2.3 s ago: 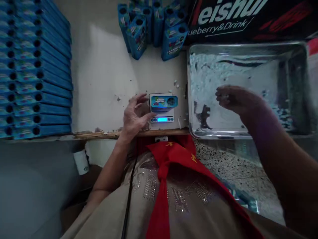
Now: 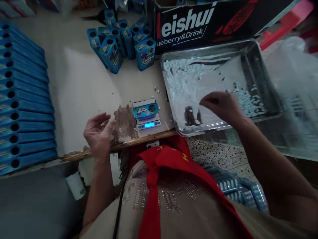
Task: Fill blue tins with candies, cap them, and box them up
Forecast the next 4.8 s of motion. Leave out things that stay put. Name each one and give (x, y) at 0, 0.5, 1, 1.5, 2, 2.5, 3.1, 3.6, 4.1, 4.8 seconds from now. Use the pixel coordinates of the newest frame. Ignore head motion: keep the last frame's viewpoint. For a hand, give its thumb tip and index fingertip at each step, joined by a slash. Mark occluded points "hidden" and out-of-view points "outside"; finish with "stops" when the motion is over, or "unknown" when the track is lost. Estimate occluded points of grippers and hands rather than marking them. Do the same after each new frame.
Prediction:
left hand: (117, 119)/(105, 114) (114, 118)/(104, 116) (121, 121)/(114, 118) (130, 123)/(125, 119) (127, 122)/(121, 119) (122, 119)/(116, 115) (127, 119)/(121, 115) (122, 120)/(116, 117) (128, 123)/(120, 121) (125, 123)/(118, 120)
right hand: (199, 103)/(199, 103) (191, 111)/(187, 110) (198, 96)/(195, 99) (156, 111)/(153, 112) (155, 112)/(151, 112) (184, 86)/(181, 82) (159, 105)/(156, 105) (188, 98)/(191, 77) (170, 102)/(167, 86) (182, 76)/(188, 75)

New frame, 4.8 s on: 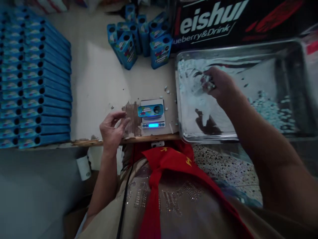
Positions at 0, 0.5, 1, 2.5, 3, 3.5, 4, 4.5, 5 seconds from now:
blue candy tin: (151, 111) (151, 111) (151, 111) outside hidden hidden hidden hidden hidden
blue candy tin: (113, 40) (113, 40) (113, 40) (113, 40) (113, 40) (99, 60) (151, 106) stops
handful of pale blue candies: (207, 82) (208, 88) (199, 98) hidden (185, 97) (190, 95) (195, 93) (210, 90) (195, 100)
left hand: (131, 119)/(125, 115) (130, 117)/(125, 112) (129, 118)/(124, 114) outside (73, 24)/(64, 14) (106, 68)/(101, 45) (154, 114)/(153, 98) (128, 109)/(123, 96) (123, 110)/(121, 102)
right hand: (198, 77)/(204, 76) (200, 80)/(204, 83) (194, 91)/(196, 89) unknown

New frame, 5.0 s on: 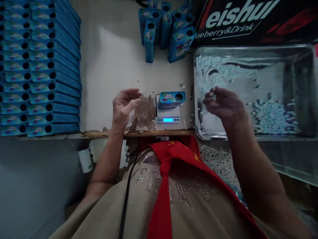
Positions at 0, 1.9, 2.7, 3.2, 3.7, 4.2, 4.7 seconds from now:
blue candy tin: (150, 41) (150, 41) (167, 87) (170, 97) stops
left hand: (142, 101)/(137, 92) outside (164, 95)/(164, 83) (167, 105)/(163, 85) (159, 105)/(154, 92) (143, 103)/(139, 94) (133, 107)/(131, 101)
right hand: (205, 88)/(214, 93) (203, 89)/(204, 88) (215, 91)/(215, 93) (193, 63)/(187, 71) (174, 86)/(173, 91) (218, 59)/(217, 53) (180, 88)/(180, 90)

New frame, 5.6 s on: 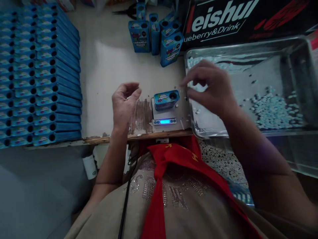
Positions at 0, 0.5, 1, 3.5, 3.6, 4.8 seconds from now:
handful of pale blue candies: hidden hidden hidden (214, 96) (212, 94) (188, 81)
right hand: (187, 90)/(180, 89) (220, 84)/(219, 79) unknown

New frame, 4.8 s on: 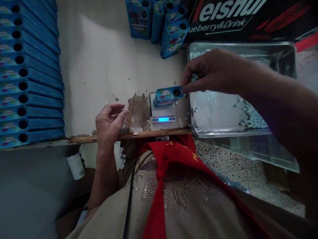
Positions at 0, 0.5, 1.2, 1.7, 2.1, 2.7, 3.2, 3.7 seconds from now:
handful of pale blue candies: (194, 78) (197, 84) (185, 87) hidden hidden hidden hidden hidden
left hand: (128, 111)/(123, 109) (129, 115)/(125, 112) (124, 114)/(118, 110) (120, 112)/(115, 108) (110, 119)/(108, 118) (108, 119)/(107, 118) (111, 119)/(111, 119) (111, 116)/(110, 118)
right hand: (183, 92)/(182, 89) (189, 98)/(189, 87) (184, 91)/(176, 99) (233, 57)/(234, 56) (196, 111)/(190, 104) (195, 113)/(190, 113) (193, 113)/(190, 110) (209, 78)/(206, 74)

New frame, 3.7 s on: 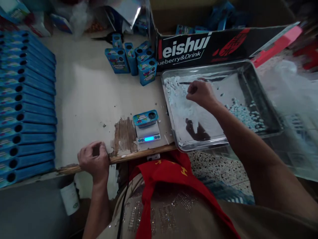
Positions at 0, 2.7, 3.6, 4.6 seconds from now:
handful of pale blue candies: hidden hidden (191, 113) (161, 108)

